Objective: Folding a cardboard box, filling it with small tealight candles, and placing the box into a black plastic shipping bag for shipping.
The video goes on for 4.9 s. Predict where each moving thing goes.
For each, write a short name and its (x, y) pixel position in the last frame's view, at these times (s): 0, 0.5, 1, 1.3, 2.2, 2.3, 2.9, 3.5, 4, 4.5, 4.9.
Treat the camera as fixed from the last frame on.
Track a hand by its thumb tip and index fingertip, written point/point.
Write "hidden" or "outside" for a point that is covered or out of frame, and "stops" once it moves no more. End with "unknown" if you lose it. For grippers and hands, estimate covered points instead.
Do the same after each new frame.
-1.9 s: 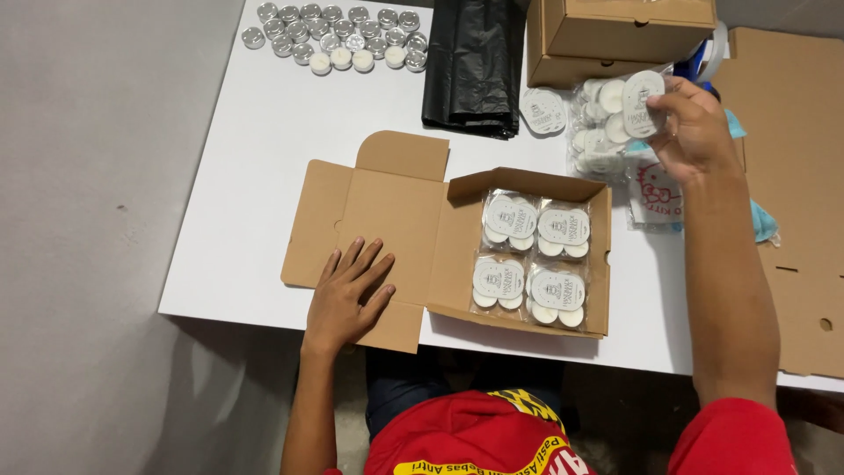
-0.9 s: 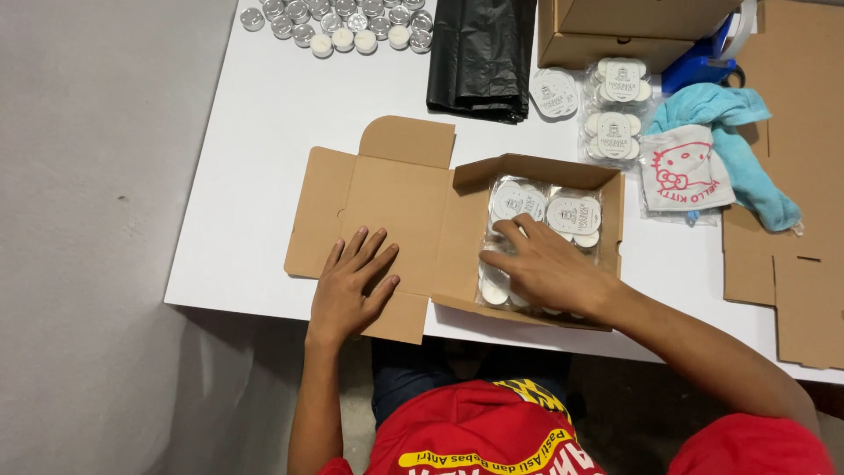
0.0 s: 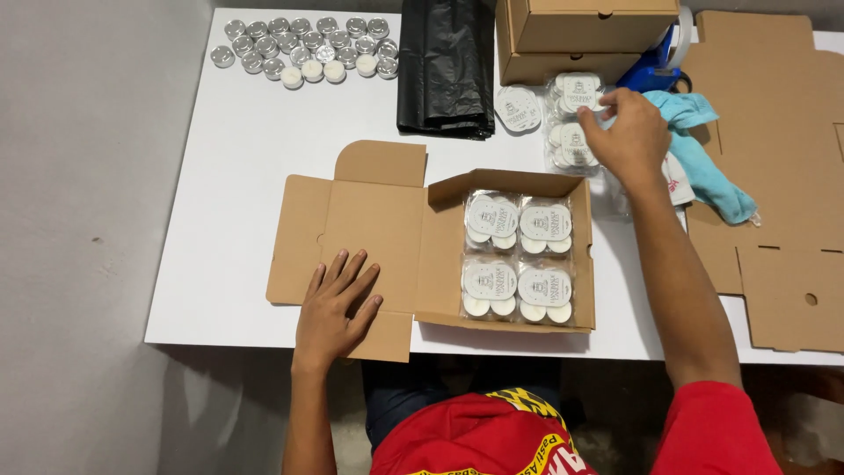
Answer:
clear pack of tealight candles: (572, 145) (575, 142) (621, 124) (569, 192) (542, 289) stops
clear pack of tealight candles: (578, 94) (578, 94) (578, 94) (578, 94) (578, 94) (578, 94) (578, 93) (622, 88) (544, 221) stops
right hand: (573, 120)/(596, 114) (579, 143)/(600, 142) (630, 123)/(662, 98) (585, 182)/(599, 126) (541, 293)/(518, 280) (540, 296)/(524, 293) (578, 91)/(615, 88) (630, 95)/(651, 74) (547, 218)/(527, 189) (539, 234)/(518, 225) (542, 199)/(532, 190)

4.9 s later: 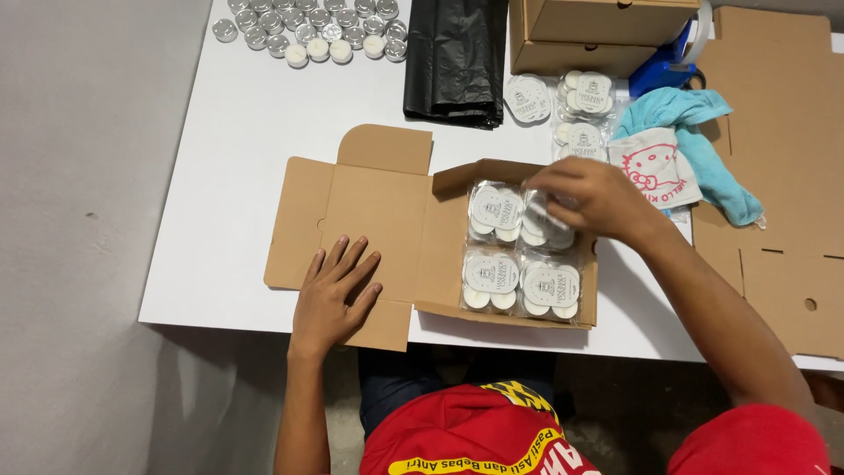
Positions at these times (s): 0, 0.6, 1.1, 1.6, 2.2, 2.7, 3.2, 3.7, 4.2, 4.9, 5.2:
clear pack of tealight candles: (585, 95) (585, 93) (578, 113) (493, 210) stops
clear pack of tealight candles: hidden hidden hidden (579, 101) (579, 101) (579, 101) (579, 100) (576, 91) (599, 85) (486, 280) (482, 280)
right hand: (548, 194)/(538, 184) (588, 94)/(615, 93) (593, 112)/(603, 89) (506, 200)/(484, 174) (497, 233)/(475, 228) (499, 226)/(480, 210) (582, 100)/(608, 78) (578, 94)/(609, 80) (602, 90)/(628, 68) (490, 272)/(478, 246) (474, 301)/(458, 291)

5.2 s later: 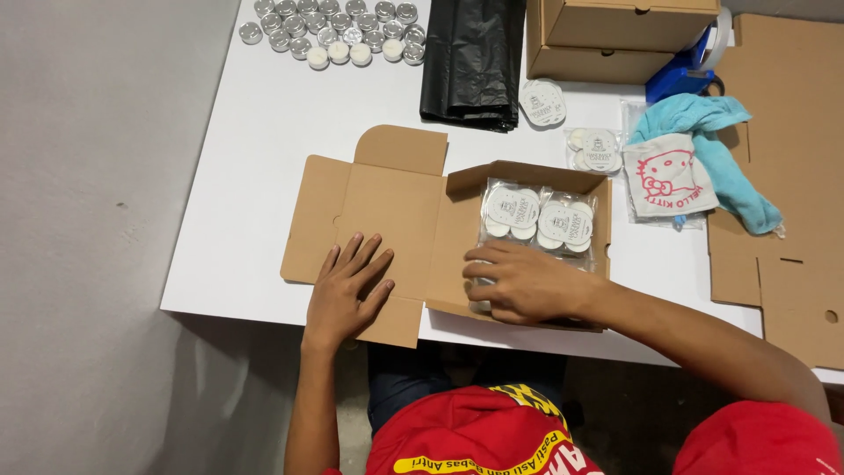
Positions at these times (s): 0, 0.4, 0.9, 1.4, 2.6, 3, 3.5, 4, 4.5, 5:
brown cardboard mailer box: (510, 245) (510, 245) (502, 250) (477, 283) (472, 257) (487, 219) (503, 198) (504, 189) (507, 185) (513, 178)
clear pack of tealight candles: (498, 280) (498, 282) (485, 165) stops
left hand: (394, 283)/(393, 253) (394, 284)/(394, 254) (381, 263)/(382, 234) (402, 323)/(377, 303) (397, 220)/(399, 232) (419, 168)/(421, 175) (433, 160)/(433, 138) (435, 144)/(436, 136) (433, 150)/(430, 143) (454, 165)/(442, 136)
right hand: (487, 304)/(471, 294) (492, 295)/(472, 290) (557, 193)/(550, 190) (519, 213)/(498, 198) (525, 193)/(504, 206) (546, 169)/(538, 172) (577, 159)/(579, 157) (571, 145)/(569, 144) (597, 148)/(595, 126) (566, 170)/(578, 148)

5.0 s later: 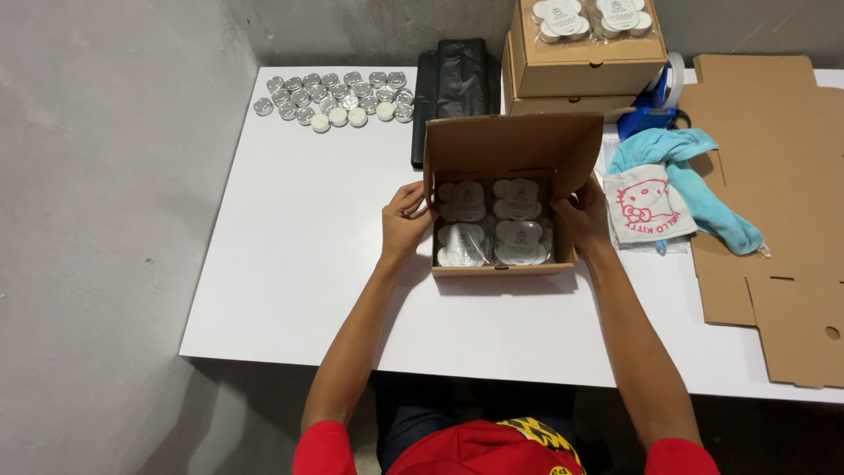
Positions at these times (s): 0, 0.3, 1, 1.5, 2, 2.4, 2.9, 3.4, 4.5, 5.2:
brown cardboard mailer box: (500, 214) (502, 219) (503, 216) (503, 216) (508, 222) (513, 227) (512, 232) (510, 220) (503, 216) (551, 271)
left hand: (444, 206)/(431, 181) (443, 213)/(435, 187) (441, 201)/(431, 181) (442, 204)/(423, 177) (445, 214)/(430, 206) (456, 233)/(439, 181) (445, 292)/(441, 224) (454, 254)/(452, 220) (457, 271)/(456, 256) (477, 317)/(478, 289)
right hand: (551, 203)/(560, 183) (544, 208)/(556, 180) (551, 206)/(565, 176) (552, 207)/(568, 168) (539, 205)/(560, 171) (555, 240)/(562, 174) (575, 313)/(562, 211) (549, 253)/(559, 212) (542, 270)/(538, 246) (590, 338)/(599, 310)

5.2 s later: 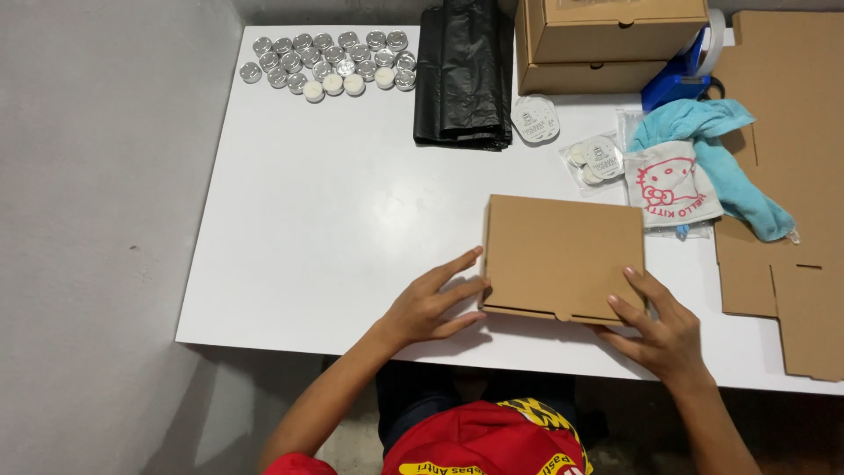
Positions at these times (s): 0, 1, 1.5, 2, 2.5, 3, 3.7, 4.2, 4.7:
brown cardboard mailer box: (563, 259) (636, 284) stops
black plastic shipping bag: (473, 66) (439, 123) (422, 237) (434, 253) (383, 264) (372, 251) (416, 250) (441, 249) (433, 227)
left hand: (483, 308)/(485, 279) (391, 139)/(397, 140) (390, 261)/(365, 233) (450, 274)/(422, 241) (378, 267)/(374, 238) (393, 287)/(394, 267) (298, 314)/(280, 289) (362, 222)/(360, 219) (316, 199)/(313, 202)
right hand: (600, 325)/(612, 299) (539, 190)/(534, 182) (431, 212)/(443, 215) (474, 201)/(449, 211) (420, 273)/(448, 227) (426, 228)/(429, 203) (495, 253)/(482, 254) (530, 216)/(525, 205) (539, 204)/(542, 199)

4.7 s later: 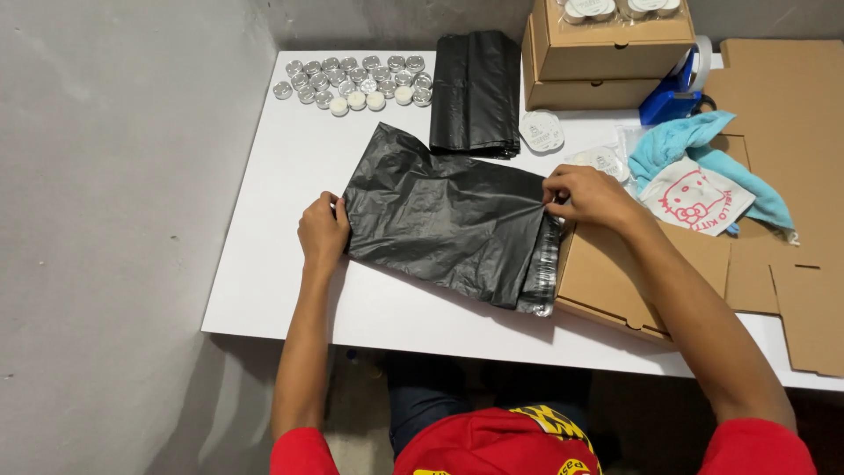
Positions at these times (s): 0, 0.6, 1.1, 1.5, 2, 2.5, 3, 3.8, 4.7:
brown cardboard mailer box: (644, 278) (644, 278) (644, 278) (640, 286) (641, 295) (601, 274) (546, 276) (526, 286) (525, 290)
black plastic shipping bag: (451, 222) (419, 221) (418, 204) (413, 203) (413, 206) (415, 207) (395, 200) (397, 197) (412, 187)
left hand: (339, 203)/(337, 207) (483, 273)/(450, 249) (453, 252)/(454, 245) (441, 254)/(442, 251) (432, 258)/(435, 255) (452, 260)/(451, 260) (440, 256)/(438, 256) (438, 289)/(415, 276) (454, 292)/(424, 265)
right hand: (549, 210)/(551, 205) (496, 188)/(504, 189) (561, 255)/(563, 187) (670, 366)/(680, 267) (640, 388)/(701, 313) (607, 359)/(661, 297) (558, 351)/(603, 291) (534, 210)/(524, 192) (530, 208)/(531, 206)

